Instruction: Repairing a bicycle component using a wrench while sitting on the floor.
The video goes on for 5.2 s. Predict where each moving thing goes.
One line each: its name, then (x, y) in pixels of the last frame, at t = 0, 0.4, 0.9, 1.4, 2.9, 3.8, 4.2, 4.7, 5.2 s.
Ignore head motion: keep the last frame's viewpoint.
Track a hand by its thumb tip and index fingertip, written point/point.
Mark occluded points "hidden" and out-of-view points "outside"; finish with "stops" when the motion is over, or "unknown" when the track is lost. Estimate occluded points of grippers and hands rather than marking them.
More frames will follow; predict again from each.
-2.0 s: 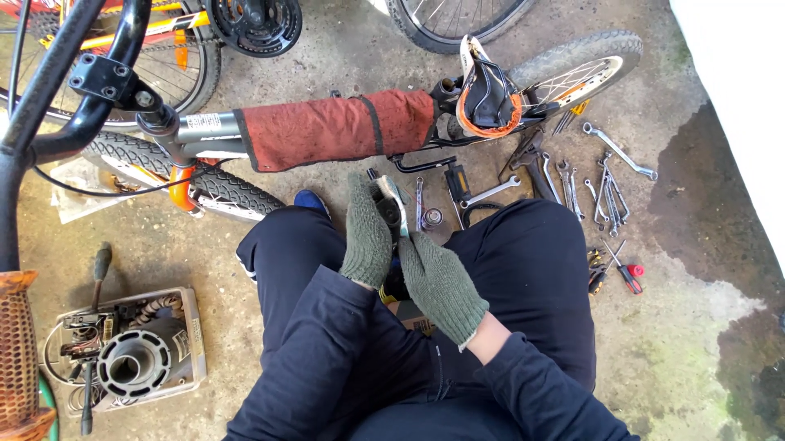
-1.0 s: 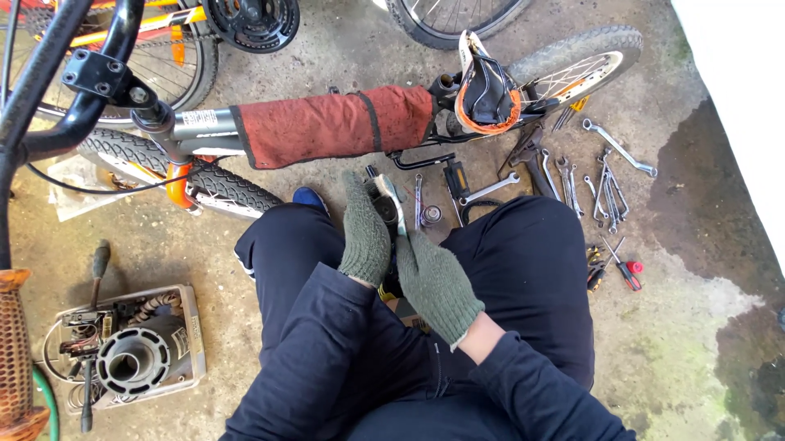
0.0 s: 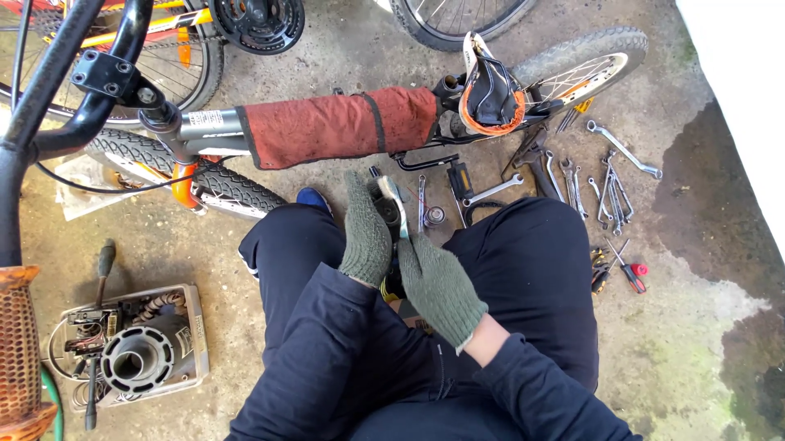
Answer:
white and teal toothbrush: (402, 212) (403, 210) (404, 211) (405, 211) (401, 228) (401, 228) (401, 219) (399, 220) (395, 220)
left hand: (339, 187)/(369, 185) (347, 189)/(369, 187) (342, 191)/(375, 189) (346, 185)/(373, 188) (341, 174)/(376, 180) (347, 173)/(378, 179) (343, 185)/(377, 183) (345, 176)/(370, 188) (328, 186)/(361, 180)
right hand: (406, 265)/(402, 246) (403, 260)/(403, 249) (407, 266)/(404, 246) (407, 265)/(404, 244) (408, 281)/(404, 257) (408, 280)/(402, 257) (401, 273)/(400, 252) (403, 274)/(400, 250) (395, 274)/(397, 251)

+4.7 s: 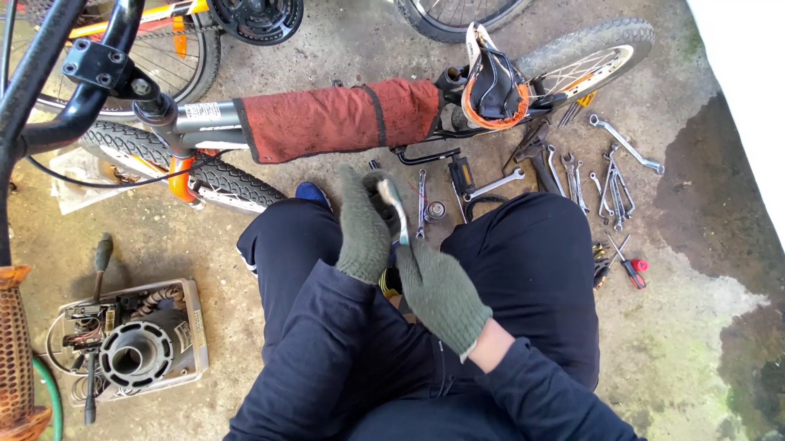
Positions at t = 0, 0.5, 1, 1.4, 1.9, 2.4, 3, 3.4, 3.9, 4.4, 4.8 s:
white and teal toothbrush: (402, 216) (398, 215) (429, 208) (439, 179) (443, 172) (400, 212) (395, 230) (396, 228) (395, 220) (402, 204) (404, 206)
small black bicycle part: (381, 205) (379, 204) (381, 200) (402, 205) (399, 204) (382, 196) (368, 193) (370, 192) (369, 190) (393, 198) (395, 203)
left hand: (347, 170)/(373, 182) (330, 180)/(364, 175) (350, 167)/(375, 174) (376, 176)/(415, 187) (365, 172)/(396, 173) (374, 194)/(379, 174) (356, 178)/(376, 164) (360, 176)/(381, 162) (363, 174)/(384, 160) (372, 179)/(391, 166) (379, 183)/(395, 170)
right hand: (405, 270)/(403, 246) (398, 270)/(400, 247) (415, 254)/(406, 252) (418, 222)/(420, 223) (433, 218)/(420, 223) (402, 257)/(404, 242) (396, 280)/(400, 260) (402, 277)/(400, 255) (396, 276)/(396, 245) (395, 263)/(401, 228) (396, 257)/(404, 243)

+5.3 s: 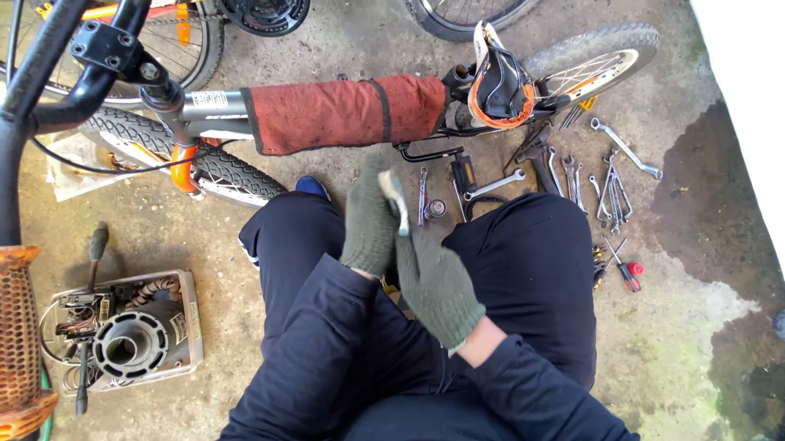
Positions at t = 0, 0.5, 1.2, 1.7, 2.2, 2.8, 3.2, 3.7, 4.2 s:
white and teal toothbrush: (402, 207) (392, 229) (433, 202) (457, 160) (423, 177) (397, 222) (406, 211) (407, 215) (400, 217)
small black bicycle part: (391, 200) (365, 191) (386, 191) (417, 190) (393, 196) (374, 187) (374, 187) (376, 193) (371, 186)
left hand: (387, 181)/(399, 169) (390, 184)/(398, 170) (401, 189)/(404, 175) (392, 169)/(418, 178) (373, 168)/(400, 176) (347, 171)/(379, 174) (347, 165)/(378, 171) (370, 171)/(385, 183) (359, 157)/(381, 166)
right hand: (398, 263)/(402, 244) (396, 280)/(399, 251) (411, 229)/(413, 219) (426, 204)/(428, 215) (414, 237)/(410, 214) (409, 261)/(410, 250) (428, 267)/(416, 243) (435, 267)/(422, 245) (419, 262)/(414, 241)

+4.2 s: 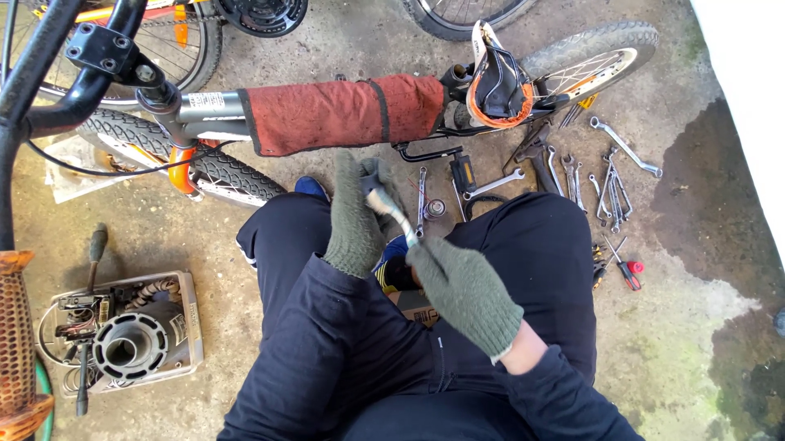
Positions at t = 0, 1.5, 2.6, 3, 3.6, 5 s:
white and teal toothbrush: (400, 218) (417, 204) (396, 215) (392, 217) (441, 185) (446, 174)
small black bicycle part: (370, 187) (372, 182) (385, 189) (383, 189) (394, 183) (407, 195)
left hand: (359, 158)/(381, 167) (346, 155)/(385, 149) (348, 162)/(395, 160) (364, 166)/(379, 157) (372, 164)/(389, 152) (381, 177)/(410, 158)
right hand: (420, 264)/(415, 242) (429, 250)/(424, 233) (416, 249)/(421, 238) (414, 253)/(414, 240) (425, 221)/(440, 199) (428, 206)/(440, 194)

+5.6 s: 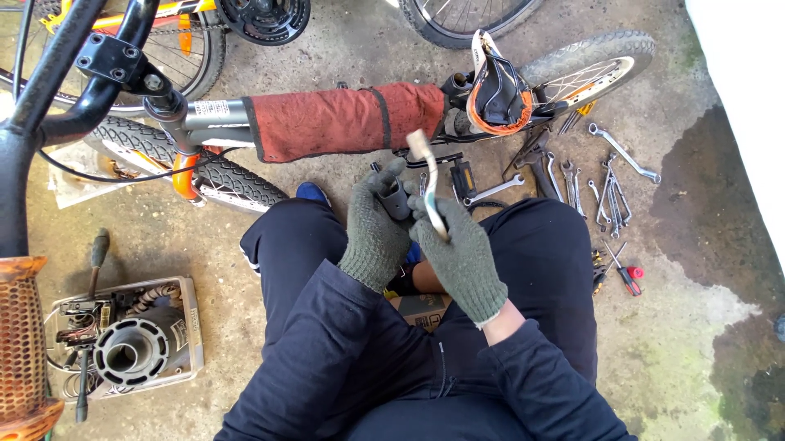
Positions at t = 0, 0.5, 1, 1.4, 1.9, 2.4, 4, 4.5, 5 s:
white and teal toothbrush: (432, 184) (406, 222) (417, 210) (411, 210) (413, 211) (417, 209) (425, 230) stops
small black bicycle part: (395, 201) (388, 195) (395, 195) (393, 195) (396, 198) (406, 197) (407, 200) (412, 207) (406, 202)
left hand: (369, 173)/(396, 163) (371, 172)/(384, 148) (372, 160)/(394, 145) (382, 152)/(394, 148) (385, 159)/(400, 152) (384, 169)/(403, 156) (425, 197)/(418, 153) (419, 200)/(420, 156) (416, 195)/(418, 154)
right hand: (420, 229)/(428, 207) (416, 269)/(415, 241) (416, 258)/(422, 236) (410, 262)/(419, 238) (410, 265)/(417, 232) (401, 250)/(416, 232) (430, 277)/(418, 262) (434, 286)/(420, 275) (430, 276)/(421, 264)

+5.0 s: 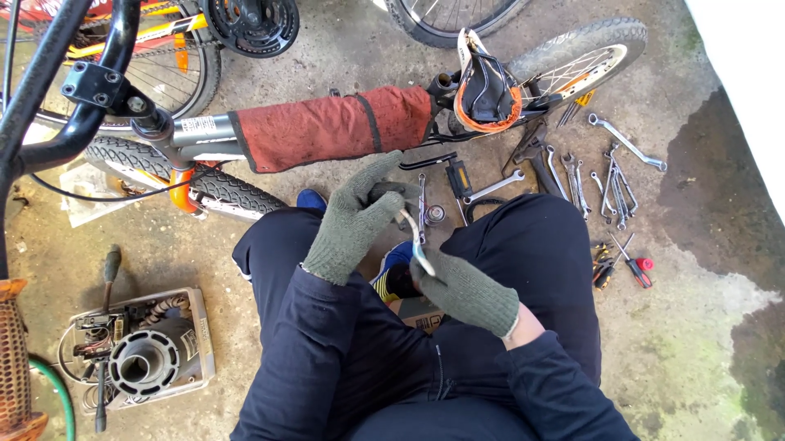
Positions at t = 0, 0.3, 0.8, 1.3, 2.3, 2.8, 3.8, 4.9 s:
left hand: (402, 198)/(403, 158) (396, 187)/(395, 151) (412, 203)/(409, 164) (410, 199)/(407, 160) (410, 198)/(396, 153) (415, 207)/(398, 154) (435, 209)/(404, 159) (427, 186)/(395, 150)
right hand: (423, 279)/(414, 267) (419, 277)/(414, 266) (422, 278)/(414, 258) (421, 270)/(416, 252) (415, 268)/(412, 258) (418, 264)/(416, 240) (424, 248)/(430, 224) (410, 244)/(417, 232)

